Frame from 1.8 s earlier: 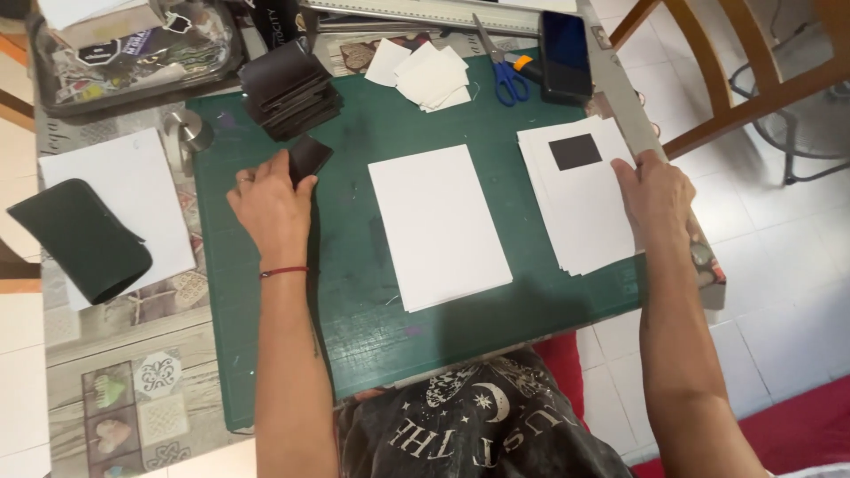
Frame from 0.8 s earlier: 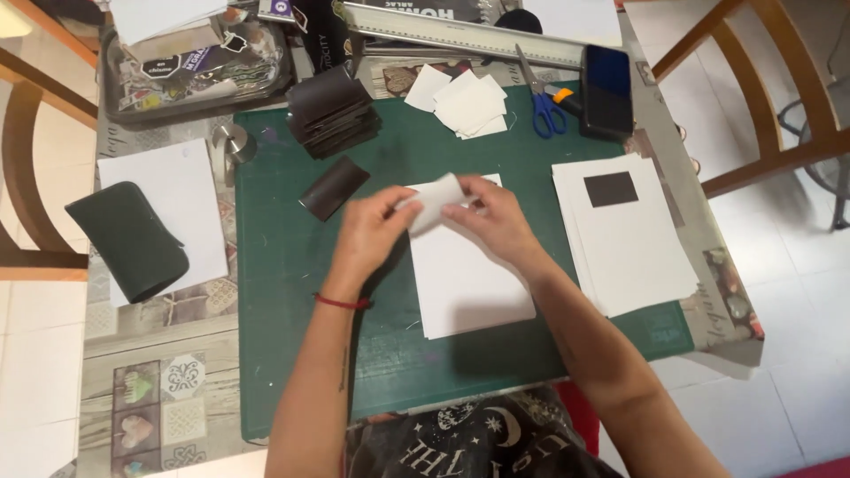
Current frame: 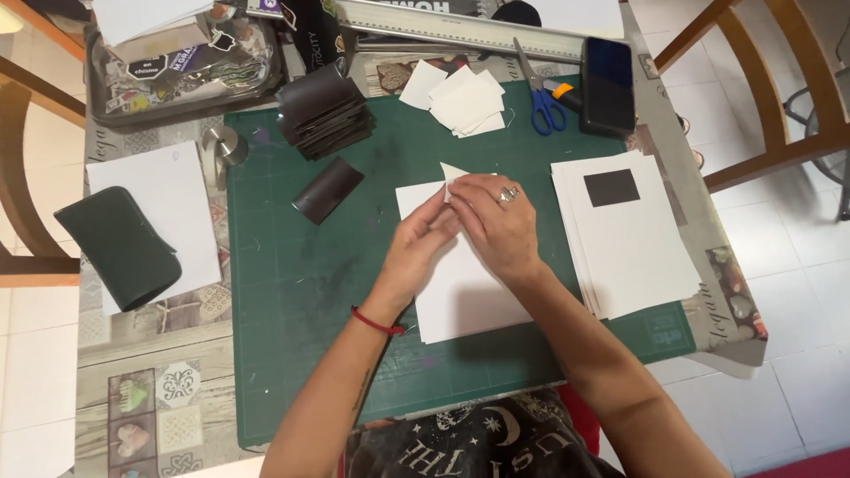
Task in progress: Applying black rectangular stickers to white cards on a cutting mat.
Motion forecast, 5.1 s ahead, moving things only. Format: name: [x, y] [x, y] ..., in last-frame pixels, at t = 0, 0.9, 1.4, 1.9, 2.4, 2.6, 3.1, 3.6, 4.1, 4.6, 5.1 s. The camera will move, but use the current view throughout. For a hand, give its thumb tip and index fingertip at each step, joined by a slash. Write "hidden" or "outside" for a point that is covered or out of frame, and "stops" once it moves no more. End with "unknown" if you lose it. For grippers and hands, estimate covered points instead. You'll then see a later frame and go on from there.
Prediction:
black rectangular sticker: [453, 183] [451, 185] [451, 185] [451, 184] [451, 185] [450, 185] [450, 185] [451, 186] [450, 200] [431, 190] [410, 171]
white sticker backing paper: hidden hidden hidden hidden hidden hidden hidden hidden hidden [439, 193] [478, 102]
left hand: [459, 220]/[455, 176] [456, 244]/[450, 188] [455, 241]/[449, 185] [454, 244]/[449, 186] [453, 243]/[450, 185] [453, 243]/[450, 187] [455, 245]/[452, 186] [454, 245]/[451, 186] [426, 206]/[437, 197] [430, 206]/[432, 200] [387, 187]/[390, 180]
right hand: [450, 198]/[449, 191] [453, 198]/[452, 195] [448, 205]/[451, 191] [450, 203]/[452, 191] [453, 202]/[450, 191] [453, 201]/[450, 190] [452, 202]/[451, 191] [454, 198]/[453, 192] [465, 188]/[471, 188] [444, 204]/[444, 199] [493, 100]/[491, 103]

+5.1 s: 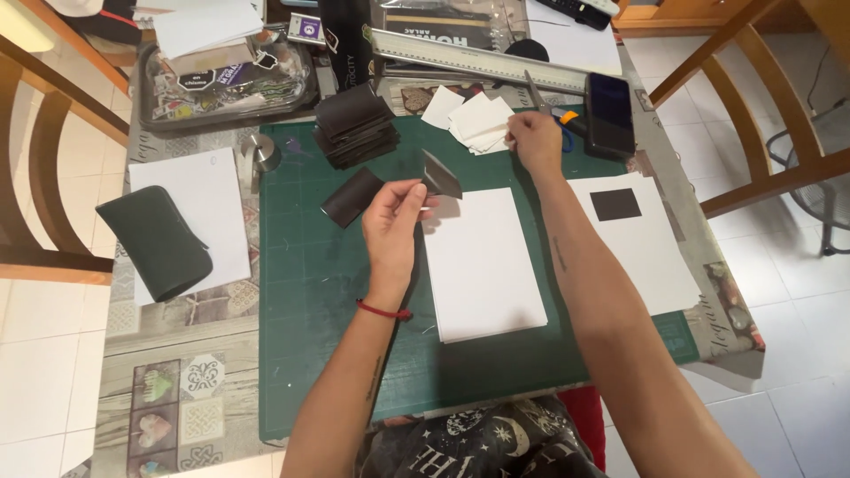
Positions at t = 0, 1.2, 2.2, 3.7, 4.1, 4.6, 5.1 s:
black rectangular sticker: [441, 175] [483, 203] [471, 217] stops
left hand: [420, 188]/[422, 183] [451, 216]/[454, 217] [445, 223]/[436, 235] [443, 223]/[434, 233] [444, 223]/[434, 233] [445, 222]/[427, 227] [446, 236]/[448, 212]
right hand: [509, 122]/[506, 124] [507, 199]/[509, 190] [500, 217]/[499, 223] [497, 216]/[500, 223] [497, 217]/[500, 224] [493, 217]/[504, 212] [487, 226]/[478, 210]

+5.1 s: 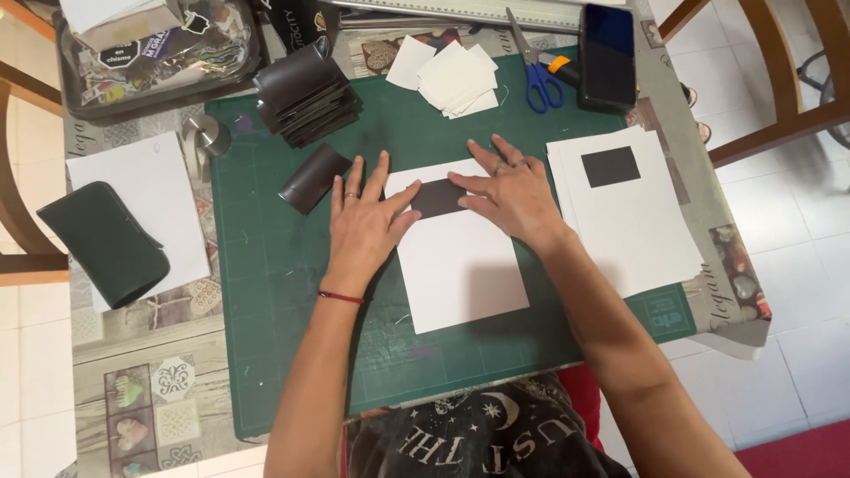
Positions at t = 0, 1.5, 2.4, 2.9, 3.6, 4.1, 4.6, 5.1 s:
black rectangular sticker: [438, 198] [609, 163] [609, 172] stops
black rectangular sticker: [313, 178] [343, 171] [335, 172] [338, 160] [425, 164] [438, 162] stops
white card: [458, 243] [619, 207] [626, 215] stops
left hand: [417, 215]/[418, 187] [356, 181]/[346, 156] [336, 199]/[322, 199] [337, 185]/[331, 190] [408, 186]/[413, 175] [434, 204]/[436, 164] [455, 221]/[443, 165] [459, 228]/[443, 165]
right hand: [463, 199]/[454, 181] [654, 161]/[667, 166] [497, 143]/[510, 120] [447, 180]/[452, 166] [439, 175]/[465, 139] [444, 177]/[443, 169] [448, 176]/[446, 175] [450, 172]/[446, 168]

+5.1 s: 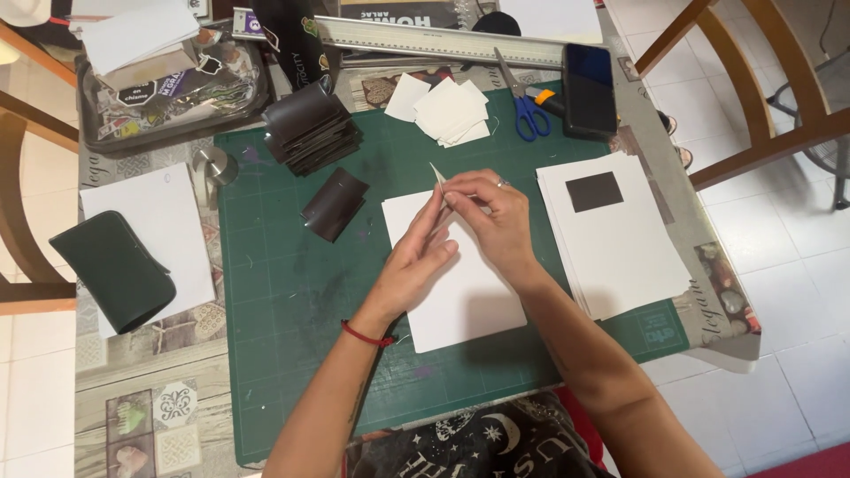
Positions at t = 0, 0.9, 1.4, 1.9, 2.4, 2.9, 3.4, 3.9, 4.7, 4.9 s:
black rectangular sticker: [440, 183] [441, 183] [444, 183] [444, 183] [442, 183] [448, 188] [443, 184] [446, 200] [391, 186] [397, 190]
white sticker backing paper: hidden hidden hidden hidden hidden hidden hidden [452, 207] [463, 111] [452, 110]
left hand: [456, 246]/[440, 188] [451, 244]/[434, 187] [452, 244]/[436, 186] [456, 249]/[440, 189] [458, 252]/[440, 190] [463, 256]/[446, 187] [459, 253]/[441, 187] [434, 225]/[432, 197] [356, 198]/[356, 197] [358, 199]/[357, 194]
right hand: [447, 195]/[442, 191] [448, 194]/[442, 189] [440, 201]/[441, 189] [445, 196]/[444, 189] [446, 196]/[445, 193] [452, 191]/[450, 188] [448, 195]/[446, 186] [442, 208]/[444, 209] [487, 105]/[501, 77] [438, 193]/[443, 149]

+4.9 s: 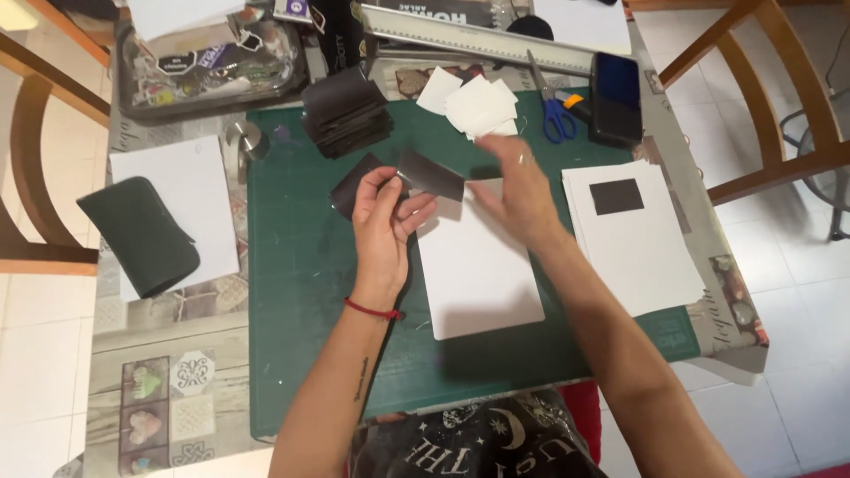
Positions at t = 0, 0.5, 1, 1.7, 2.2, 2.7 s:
black rectangular sticker: [432, 175] [481, 189] [467, 207] [462, 209] stops
left hand: [393, 181]/[392, 177] [427, 191]/[435, 185] [440, 212]/[433, 225] [438, 215]/[426, 228] stops
right hand: [470, 183]/[480, 139] [511, 191]/[510, 187] [490, 198]/[495, 202] [486, 199]/[490, 205] stops

